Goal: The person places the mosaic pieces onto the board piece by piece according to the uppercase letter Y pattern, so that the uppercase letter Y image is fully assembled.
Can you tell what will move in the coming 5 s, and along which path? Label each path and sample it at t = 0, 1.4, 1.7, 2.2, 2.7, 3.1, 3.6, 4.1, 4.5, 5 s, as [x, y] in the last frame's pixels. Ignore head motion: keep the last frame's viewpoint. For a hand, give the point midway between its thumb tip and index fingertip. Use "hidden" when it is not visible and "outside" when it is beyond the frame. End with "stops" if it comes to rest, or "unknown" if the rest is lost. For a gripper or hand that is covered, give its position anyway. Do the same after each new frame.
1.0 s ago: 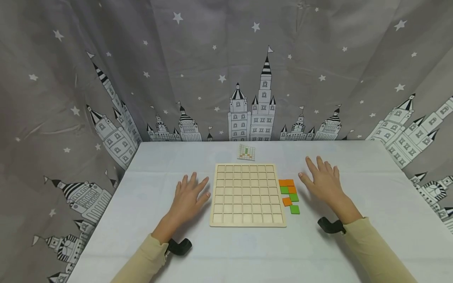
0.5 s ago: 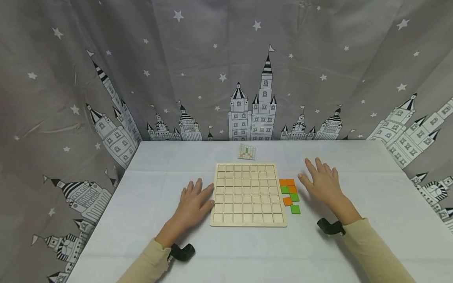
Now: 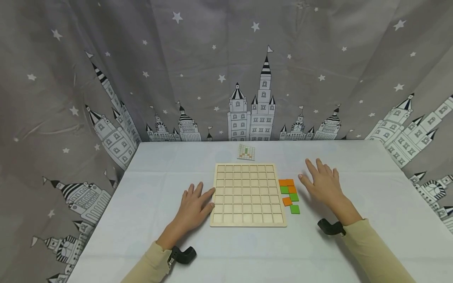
green square mosaic tile: [295, 209] [295, 209] [295, 209] [295, 209] [294, 209] [294, 210] [294, 210] [289, 203] [278, 199] [264, 198]

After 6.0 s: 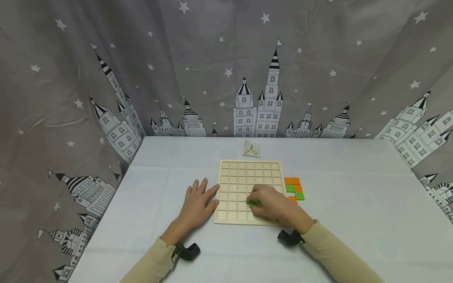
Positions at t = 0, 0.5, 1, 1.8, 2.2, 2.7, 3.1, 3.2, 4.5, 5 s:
right hand: [241, 205] [240, 207] [240, 207] [239, 209] [239, 209] [249, 204] [271, 196] [274, 195] [289, 198] [287, 199]

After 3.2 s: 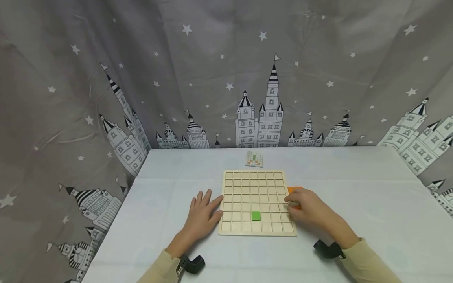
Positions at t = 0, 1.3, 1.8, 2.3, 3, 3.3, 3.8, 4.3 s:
green square mosaic tile: hidden [304, 206] [305, 206] [304, 207] [305, 208] [305, 207] [297, 198] [277, 197]
right hand: [278, 204] [293, 207] [291, 207] [291, 209] [292, 210] [291, 208] [284, 201] [265, 197]

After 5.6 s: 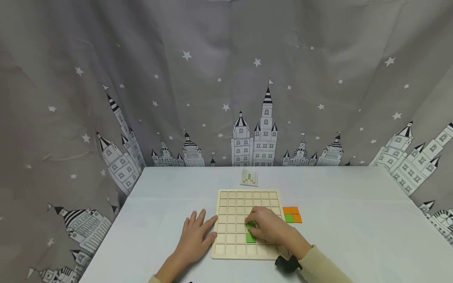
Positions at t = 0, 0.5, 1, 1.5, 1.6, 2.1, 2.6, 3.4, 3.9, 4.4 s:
right hand: [239, 225] [239, 226] [238, 227] [239, 226] [239, 226] [240, 227] [239, 226] [239, 226] [243, 225] [260, 215]

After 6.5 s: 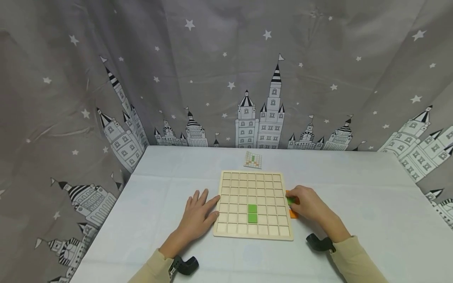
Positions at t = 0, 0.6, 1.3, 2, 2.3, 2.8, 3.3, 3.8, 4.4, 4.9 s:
green square mosaic tile: [291, 201] [291, 202] [291, 203] [292, 202] [292, 201] [292, 201] [289, 199] [281, 198] [269, 196] [257, 196]
right hand: [280, 200] [279, 201] [279, 202] [280, 202] [280, 200] [279, 201] [276, 200] [268, 199] [255, 197] [244, 198]

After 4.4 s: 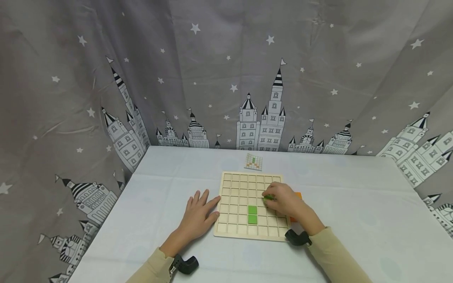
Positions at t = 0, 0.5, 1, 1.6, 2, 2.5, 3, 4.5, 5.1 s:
green square mosaic tile: [269, 197] [258, 197] [253, 199] stops
right hand: [255, 198] [245, 199] [240, 200] [240, 200] [240, 201] [240, 201] [240, 200] [279, 200] [285, 211]

